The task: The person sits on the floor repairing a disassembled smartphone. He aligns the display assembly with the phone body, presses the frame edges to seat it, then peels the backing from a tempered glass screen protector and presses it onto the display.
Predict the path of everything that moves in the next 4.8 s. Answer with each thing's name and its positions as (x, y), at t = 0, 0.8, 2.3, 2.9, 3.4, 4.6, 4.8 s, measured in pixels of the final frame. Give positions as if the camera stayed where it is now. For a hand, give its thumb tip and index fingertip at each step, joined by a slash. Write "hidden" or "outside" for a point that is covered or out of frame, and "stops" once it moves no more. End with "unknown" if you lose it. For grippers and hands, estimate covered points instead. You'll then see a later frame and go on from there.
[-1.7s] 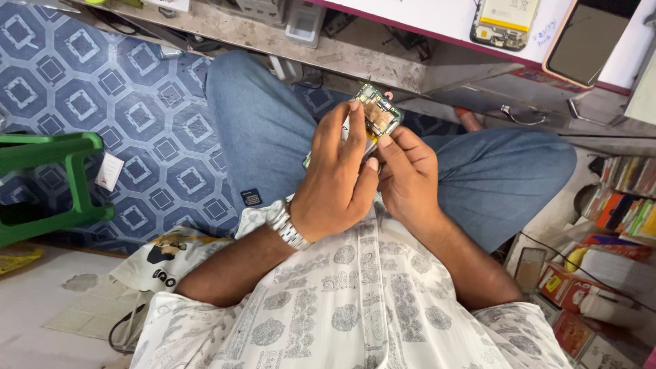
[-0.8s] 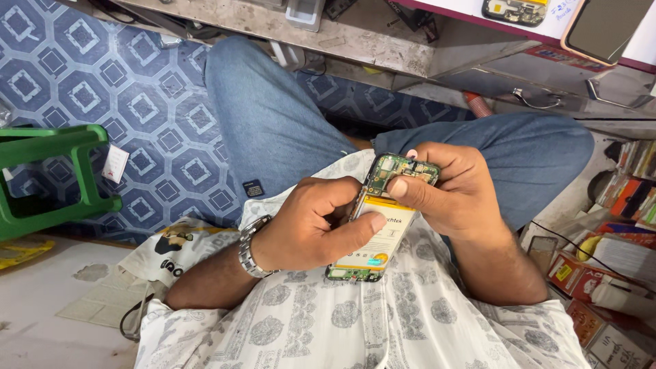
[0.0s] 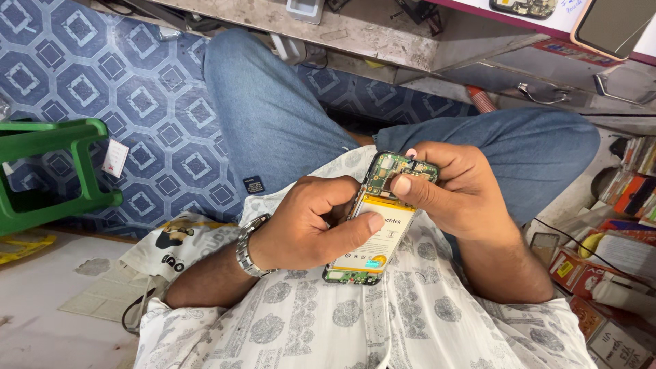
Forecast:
opened smartphone with exposed battery and circuit board: (378, 219) (377, 219) (386, 221) (385, 217) (387, 191) (379, 181) (381, 179)
left hand: (376, 225)/(351, 228) (372, 225)/(353, 228) (377, 229)/(354, 231) (379, 223)/(352, 226) (368, 198)/(373, 186) (363, 184)/(371, 173) (366, 181)/(373, 170)
right hand: (403, 184)/(396, 180) (411, 185)/(405, 183) (410, 203)/(403, 191) (412, 195)/(407, 185) (412, 168)/(408, 154) (407, 158)/(398, 140) (412, 159)/(397, 137)

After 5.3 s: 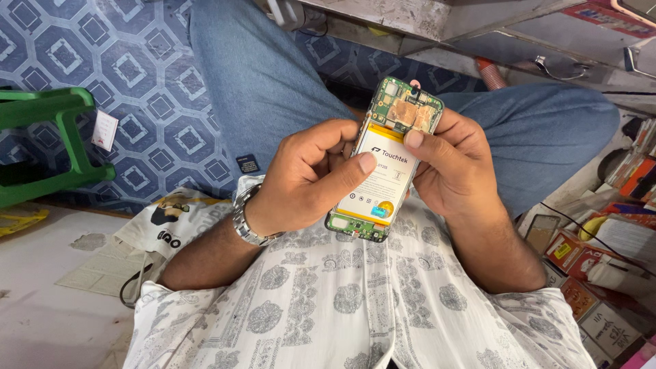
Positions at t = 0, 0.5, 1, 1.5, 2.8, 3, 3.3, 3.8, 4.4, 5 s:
opened smartphone with exposed battery and circuit board: (384, 161) (385, 163) (384, 162) (379, 148) (366, 190) (366, 191) (364, 190) (367, 187) (365, 185) (380, 194)
left hand: (369, 163)/(375, 155) (369, 166)/(373, 156) (364, 167)/(374, 152) (405, 200)/(396, 138) (372, 189)/(368, 127) (373, 188)/(369, 127) (370, 188)/(363, 123) (370, 181)/(360, 120) (372, 178)/(362, 120) (365, 184)/(358, 117)
right hand: (415, 137)/(401, 115) (415, 139)/(403, 117) (417, 158)/(400, 124) (395, 177)/(389, 134) (391, 211)/(381, 181) (390, 209)/(379, 179) (388, 209)/(375, 176) (394, 201)/(380, 168) (390, 198)/(379, 170) (410, 193)/(401, 164)

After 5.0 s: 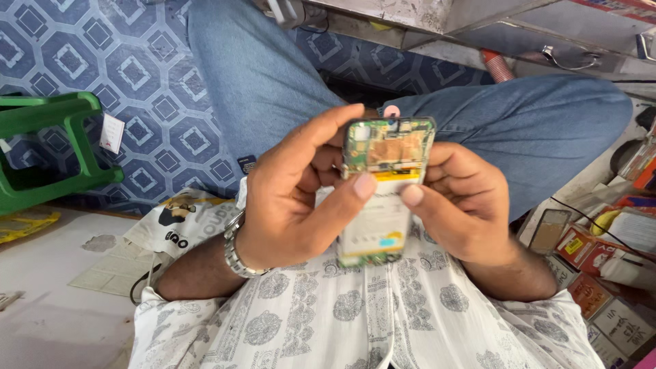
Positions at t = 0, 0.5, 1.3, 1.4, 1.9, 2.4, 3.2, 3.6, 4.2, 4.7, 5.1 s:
opened smartphone with exposed battery and circuit board: (381, 193) (398, 238) (409, 240) (405, 250) (413, 273) (414, 278) (429, 320) (429, 320) (424, 314) (417, 275) (384, 224)
left hand: (365, 183)/(356, 116) (363, 250)/(386, 130) (373, 241)/(358, 135) (372, 251)/(360, 149) (370, 258)/(353, 168) (375, 271)/(363, 182) (365, 329)/(368, 296) (365, 318)/(366, 296) (367, 317)/(371, 290) (365, 270)/(370, 253) (333, 229)/(360, 209)
right hand: (413, 191)/(403, 162) (434, 216)/(413, 158) (448, 318)/(413, 192) (450, 341)/(410, 208) (458, 354)/(406, 222) (462, 356)/(398, 228) outside/(407, 276) (478, 365)/(408, 277) outside/(399, 269) (473, 341)/(405, 235) (444, 229)/(405, 194)

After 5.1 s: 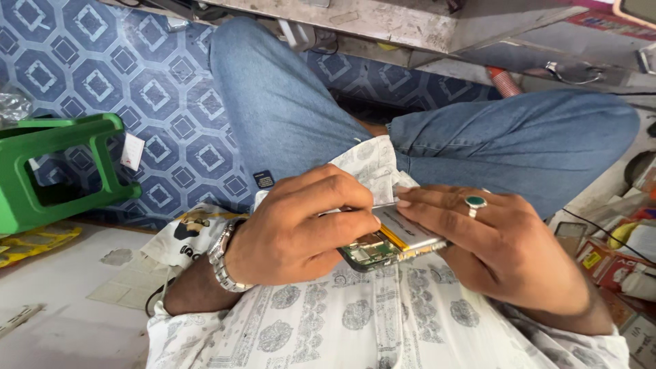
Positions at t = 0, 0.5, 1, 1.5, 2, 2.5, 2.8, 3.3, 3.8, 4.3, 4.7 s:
opened smartphone with exposed battery and circuit board: (395, 236) (392, 186) (388, 266) (390, 298) stops
left hand: (345, 240)/(371, 220) (385, 206)/(384, 182) (401, 301)/(392, 277) (380, 338)/(383, 334) (387, 342)/(387, 337) (394, 339)/(386, 329) (393, 341)/(376, 326) (382, 341)/(373, 327) (378, 368)/(384, 333) (378, 366)/(390, 347) (378, 365)/(389, 343)
right hand: (454, 240)/(414, 206) (412, 206)/(401, 195) (388, 232)/(398, 194) (385, 252)/(395, 226) (382, 251)/(393, 225) (380, 264)/(386, 228) (387, 264)/(393, 229) (383, 261)/(392, 228) (378, 258)/(387, 220) (381, 267)/(390, 228) (382, 265)/(393, 227)

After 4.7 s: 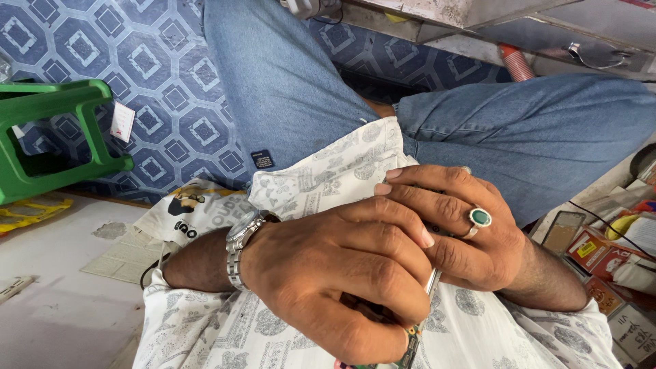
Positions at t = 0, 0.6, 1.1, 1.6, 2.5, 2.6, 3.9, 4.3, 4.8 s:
opened smartphone with exposed battery and circuit board: (392, 293) (391, 292) (369, 256) (365, 196) (366, 232) stops
left hand: (383, 364)/(395, 341) (398, 319)/(401, 327) (388, 271)/(386, 246) (367, 192)/(358, 179) (368, 243)/(358, 224) (368, 243)/(358, 224) (367, 250)/(355, 229) (369, 242)/(362, 221) (370, 242)/(361, 225)
right hand: (386, 256)/(401, 218) (384, 251)/(394, 220) (394, 219)/(396, 201) (420, 209)/(405, 204) (414, 246)/(403, 247) (412, 250)/(400, 247) (406, 257)/(394, 251) (408, 251)/(397, 245) (409, 250)/(398, 246)

